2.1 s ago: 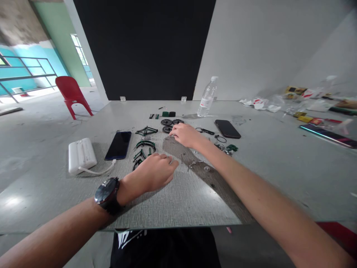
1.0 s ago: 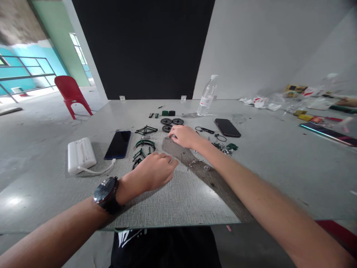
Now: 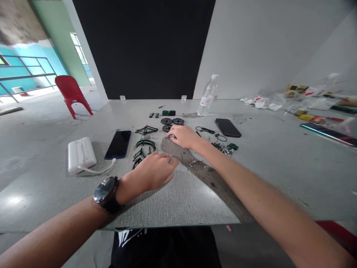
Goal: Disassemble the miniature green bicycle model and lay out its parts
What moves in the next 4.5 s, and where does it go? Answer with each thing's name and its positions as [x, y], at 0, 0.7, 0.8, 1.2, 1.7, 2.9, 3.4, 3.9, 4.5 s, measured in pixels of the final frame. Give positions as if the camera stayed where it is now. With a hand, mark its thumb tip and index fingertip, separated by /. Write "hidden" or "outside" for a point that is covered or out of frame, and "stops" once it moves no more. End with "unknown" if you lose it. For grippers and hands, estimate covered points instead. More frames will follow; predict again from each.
tiny dark screw: [167, 137] [166, 137] [166, 137] [166, 137] [167, 136] [175, 137] stops
right hand: [172, 137]/[167, 137] [171, 137]/[166, 138] [171, 137]/[166, 138] [171, 137]/[165, 138] [172, 135]/[167, 136] [215, 148]/[213, 144] [214, 146]/[215, 143] [211, 156]/[211, 151] [214, 144]/[215, 144]

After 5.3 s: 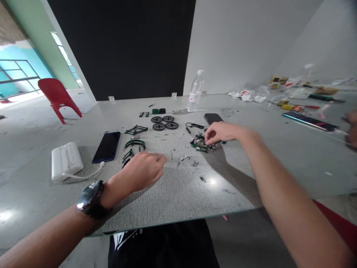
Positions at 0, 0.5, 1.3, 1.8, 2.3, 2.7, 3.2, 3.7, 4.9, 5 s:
tiny silver bicycle part: [205, 143] [204, 134] [173, 136] [174, 136] [172, 135] [172, 135] [172, 134] hidden hidden hidden
right hand: [206, 146]/[209, 145] [204, 136]/[206, 136] [173, 136]/[173, 139] [178, 135]/[174, 136] [176, 136]/[172, 135] [176, 135]/[173, 135] [176, 135]/[173, 133] [199, 138]/[200, 137] [196, 137]/[197, 138] [196, 139]/[198, 140]

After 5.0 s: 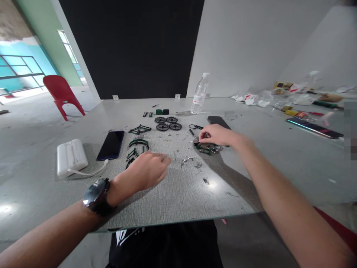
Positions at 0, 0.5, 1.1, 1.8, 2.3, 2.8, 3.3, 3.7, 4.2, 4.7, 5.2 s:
tiny metal pin: [199, 141] [198, 131] [165, 139] [166, 136] [164, 137] [162, 136] [161, 136] [161, 136] [161, 136] hidden hidden
right hand: [199, 141]/[201, 142] [198, 132]/[199, 132] [168, 138]/[165, 142] [170, 134]/[165, 137] [169, 137]/[165, 139] [168, 137]/[162, 137] [168, 137]/[161, 135] [167, 137]/[161, 136] [167, 137]/[161, 136] [170, 130]/[164, 129] [201, 137]/[201, 136]

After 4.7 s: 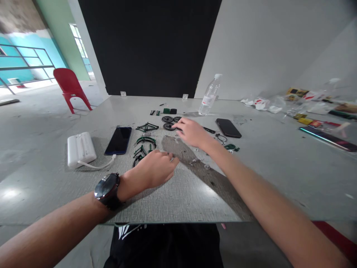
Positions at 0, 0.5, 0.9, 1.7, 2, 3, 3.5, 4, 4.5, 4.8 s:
tiny metal fastener: hidden hidden [213, 139] [205, 136] [185, 139] [185, 137] stops
right hand: [179, 130]/[172, 128] [209, 139]/[209, 138] [215, 140]/[215, 139] [205, 137]/[205, 139] [185, 137]/[186, 139] [187, 142]/[184, 137] [186, 141]/[184, 137] [186, 141]/[184, 136] stops

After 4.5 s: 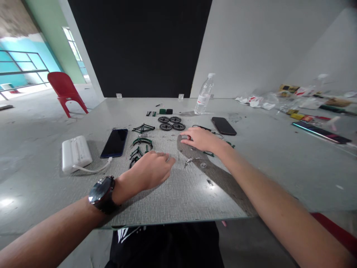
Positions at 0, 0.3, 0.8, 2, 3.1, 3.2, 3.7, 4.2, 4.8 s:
tiny metal fastener: hidden hidden hidden [206, 138] [182, 139] [182, 139] [181, 138] [183, 137] [183, 136]
right hand: [181, 141]/[179, 136] [183, 140]/[181, 134] [182, 140]/[180, 135] [206, 138]/[208, 138] [182, 137]/[180, 141] [182, 137]/[179, 141] [184, 137]/[178, 140] [189, 137]/[182, 139] [187, 136]/[181, 138]

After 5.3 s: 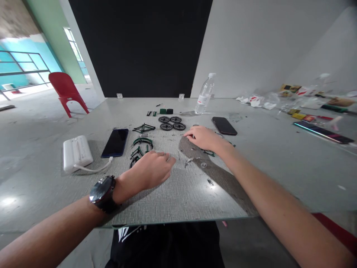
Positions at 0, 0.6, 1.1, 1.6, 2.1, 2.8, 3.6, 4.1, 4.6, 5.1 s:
left hand: [170, 167]/[169, 166] [170, 168]/[169, 166] [170, 168]/[169, 166] [170, 168]/[169, 166] [170, 168]/[168, 167] [171, 168]/[169, 165] [170, 168]/[169, 167] [170, 166]/[169, 165] [192, 146]/[192, 146] [194, 130]/[198, 128]
right hand: [187, 137]/[183, 140] [187, 137]/[182, 139] [189, 135]/[185, 136] [217, 126]/[212, 127] [216, 137]/[215, 135] [218, 136]/[217, 135] [209, 142]/[211, 139] [202, 145]/[202, 143] [208, 141]/[207, 141] [216, 128]/[212, 128]

